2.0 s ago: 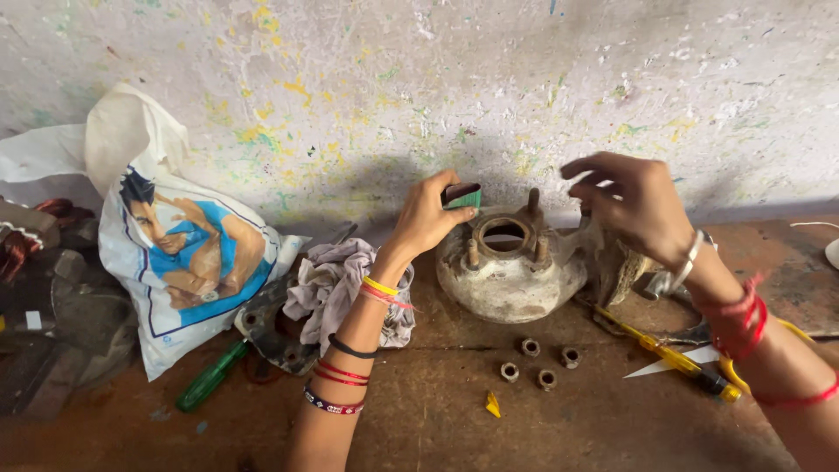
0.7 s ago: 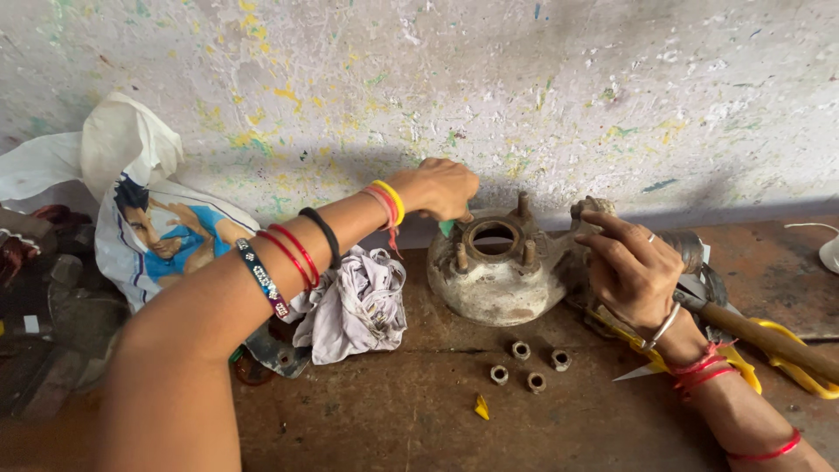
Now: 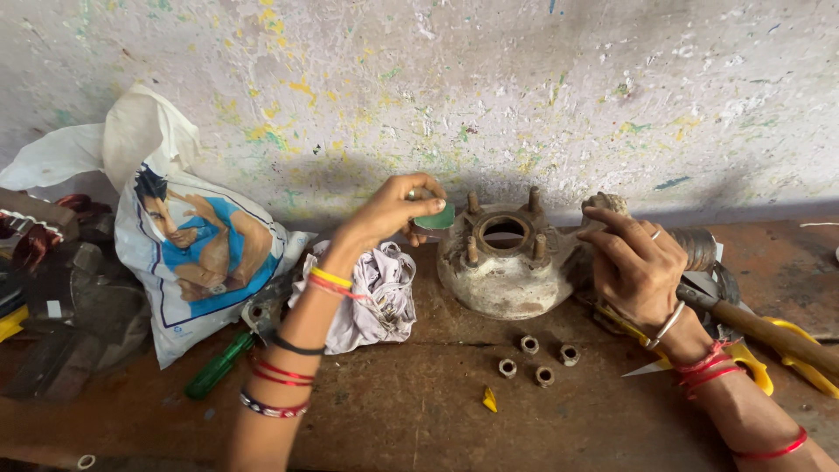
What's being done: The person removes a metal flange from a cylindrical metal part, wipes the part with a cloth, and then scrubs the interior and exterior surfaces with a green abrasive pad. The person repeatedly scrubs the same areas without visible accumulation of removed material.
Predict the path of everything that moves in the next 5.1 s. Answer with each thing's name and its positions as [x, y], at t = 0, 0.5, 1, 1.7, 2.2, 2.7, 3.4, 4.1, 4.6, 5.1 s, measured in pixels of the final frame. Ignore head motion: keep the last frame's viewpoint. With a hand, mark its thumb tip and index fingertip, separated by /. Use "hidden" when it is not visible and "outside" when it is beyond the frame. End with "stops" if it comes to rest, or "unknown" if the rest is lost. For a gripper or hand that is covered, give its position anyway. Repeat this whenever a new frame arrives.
green-backed abrasive pad: [434, 218] [426, 186] [418, 200] [466, 213] [467, 217] [463, 210] [459, 212] [468, 201] [462, 200] [462, 208]
left hand: [444, 205]/[444, 203] [380, 149]/[447, 168] [407, 166]/[432, 175] [461, 195]/[466, 207] [455, 206]/[467, 213] [458, 217]/[463, 170] [451, 213]/[456, 192] [468, 205]/[460, 196] [471, 216]/[460, 191] [463, 215]/[456, 209]
right hand: [599, 241]/[586, 232] [591, 240]/[579, 232] [586, 240]/[577, 237] [581, 244]/[572, 242] [581, 247]/[572, 243] [484, 239]/[467, 169] [483, 229]/[464, 173] [487, 205]/[489, 191] [488, 203]/[484, 191] [488, 211]/[482, 188]

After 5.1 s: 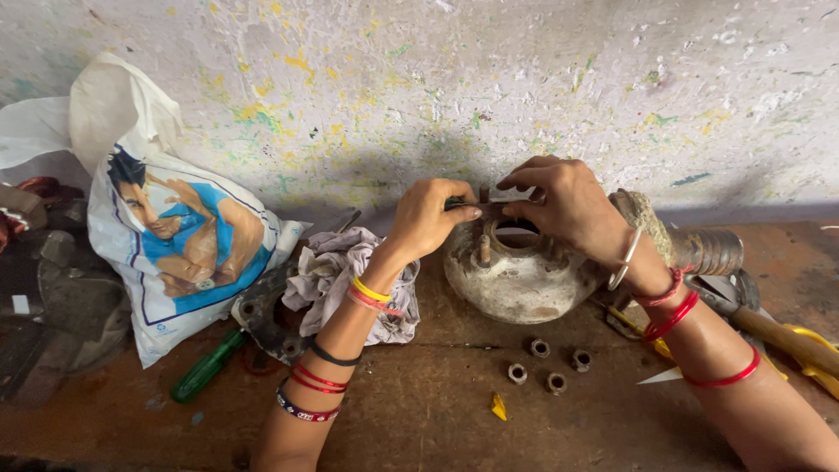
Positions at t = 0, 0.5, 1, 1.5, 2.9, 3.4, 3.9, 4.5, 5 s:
green-backed abrasive pad: [478, 207] [476, 208] [479, 221] [475, 220] [486, 220] [489, 216] [501, 236] [487, 216] [497, 220]
left hand: [478, 214]/[470, 207] [482, 213]/[473, 200] [473, 228]/[472, 213] [472, 226]/[475, 210] [474, 234]/[491, 217] [463, 246]/[488, 209] [455, 252]/[491, 230] [446, 231]/[482, 211] [455, 229]/[492, 216]
right hand: [508, 211]/[501, 186] [509, 203]/[503, 194] [502, 236]/[496, 217] [502, 230]/[488, 215] [558, 218]/[557, 200] [568, 214]/[569, 195] stops

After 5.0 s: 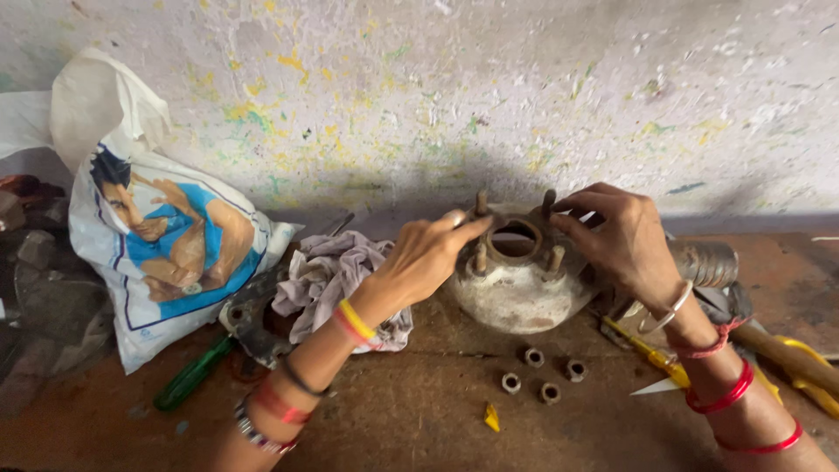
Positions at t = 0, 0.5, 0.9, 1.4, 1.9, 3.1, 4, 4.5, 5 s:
green-backed abrasive pad: [488, 224] [476, 229] [471, 236] [473, 228] [479, 224] [478, 227] [484, 227] [473, 227] [475, 225]
left hand: [445, 234]/[482, 220] [435, 239]/[472, 224] [441, 240]/[468, 232] [437, 241]/[472, 222] [439, 239]/[473, 217] [442, 242]/[471, 227] [440, 240]/[474, 226] [435, 243]/[468, 222] [435, 242]/[468, 220]

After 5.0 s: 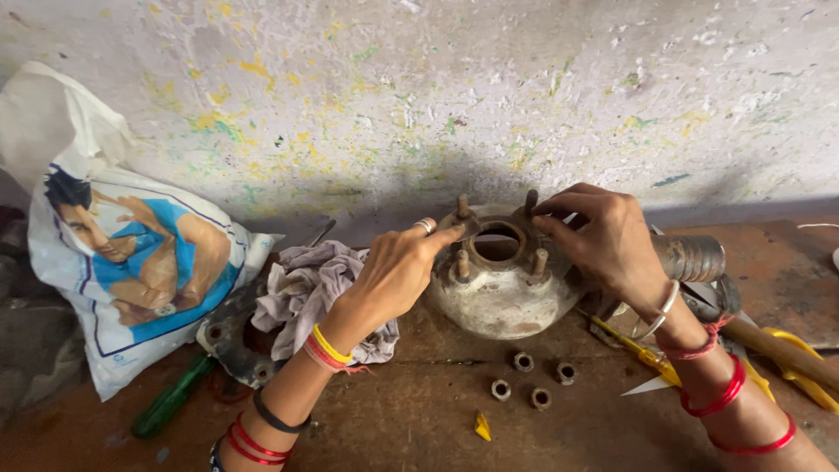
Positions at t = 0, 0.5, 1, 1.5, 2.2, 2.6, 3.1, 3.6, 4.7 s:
green-backed abrasive pad: [461, 231] [465, 230] [447, 209] [490, 224] [448, 246] [450, 242] [483, 267] [464, 249] [482, 260]
left hand: [420, 250]/[454, 225] [422, 247]/[458, 225] [444, 223]/[437, 187] [478, 229]/[463, 124] [479, 195]/[486, 195] stops
right hand: [542, 219]/[543, 207] [540, 220]/[540, 207] [548, 212]/[545, 193] [504, 250]/[496, 218] [475, 277]/[476, 262] [489, 285]/[479, 264] [494, 282]/[488, 262] [487, 281]/[484, 263] [500, 286]/[497, 267]

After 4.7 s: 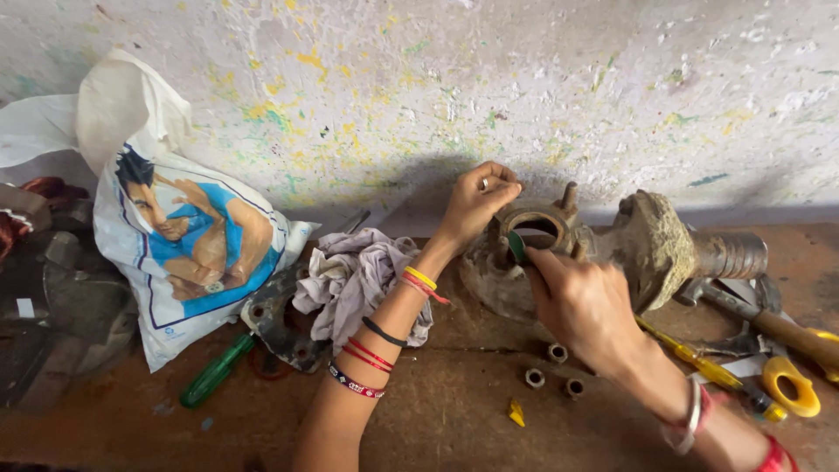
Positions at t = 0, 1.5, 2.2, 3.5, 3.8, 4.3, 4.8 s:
green-backed abrasive pad: [516, 245] [519, 244] [496, 225] [495, 228] [494, 224] [493, 228] [509, 241]
right hand: [534, 270]/[531, 253] [534, 265]/[531, 254] [527, 261]/[523, 246] [525, 264]/[521, 249] [525, 262]/[518, 239] [524, 259]/[518, 247] [538, 263]/[529, 253]

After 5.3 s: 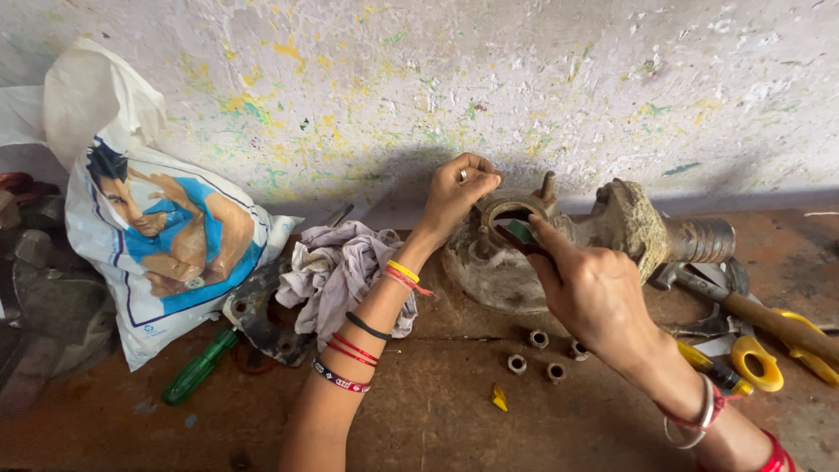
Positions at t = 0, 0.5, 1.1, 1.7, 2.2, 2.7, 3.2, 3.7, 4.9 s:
green-backed abrasive pad: [519, 232] [504, 231] [495, 217] [510, 236] [504, 226] [496, 220] [502, 223] [505, 237] [507, 236]
right hand: [539, 253]/[538, 220] [539, 265]/[499, 229] [521, 254]/[500, 228] [530, 268]/[493, 226] [537, 255]/[500, 223] [523, 246]/[495, 231] [529, 252]/[494, 226] [535, 259]/[496, 230] [531, 270]/[492, 228]

